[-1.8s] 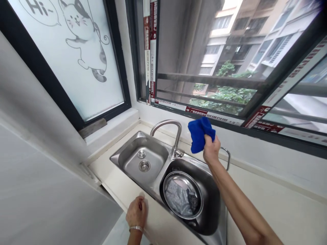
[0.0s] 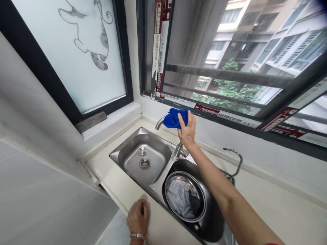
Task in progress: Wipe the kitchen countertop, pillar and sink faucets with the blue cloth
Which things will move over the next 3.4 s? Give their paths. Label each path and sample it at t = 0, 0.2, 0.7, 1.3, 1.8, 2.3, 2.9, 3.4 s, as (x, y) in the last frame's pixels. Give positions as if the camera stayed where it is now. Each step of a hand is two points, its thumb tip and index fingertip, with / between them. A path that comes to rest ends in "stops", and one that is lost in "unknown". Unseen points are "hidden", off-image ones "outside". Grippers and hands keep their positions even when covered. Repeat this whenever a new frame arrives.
blue cloth: (176, 118) (180, 123) (181, 136) (181, 146) (183, 126) (182, 132) (196, 141) (181, 112)
right hand: (179, 128)/(178, 116) (182, 135)/(178, 125) (179, 144)/(179, 135) (182, 148)/(179, 149) (184, 134)/(182, 129) (179, 140)/(179, 135) (197, 143)/(195, 143) (184, 117)/(180, 116)

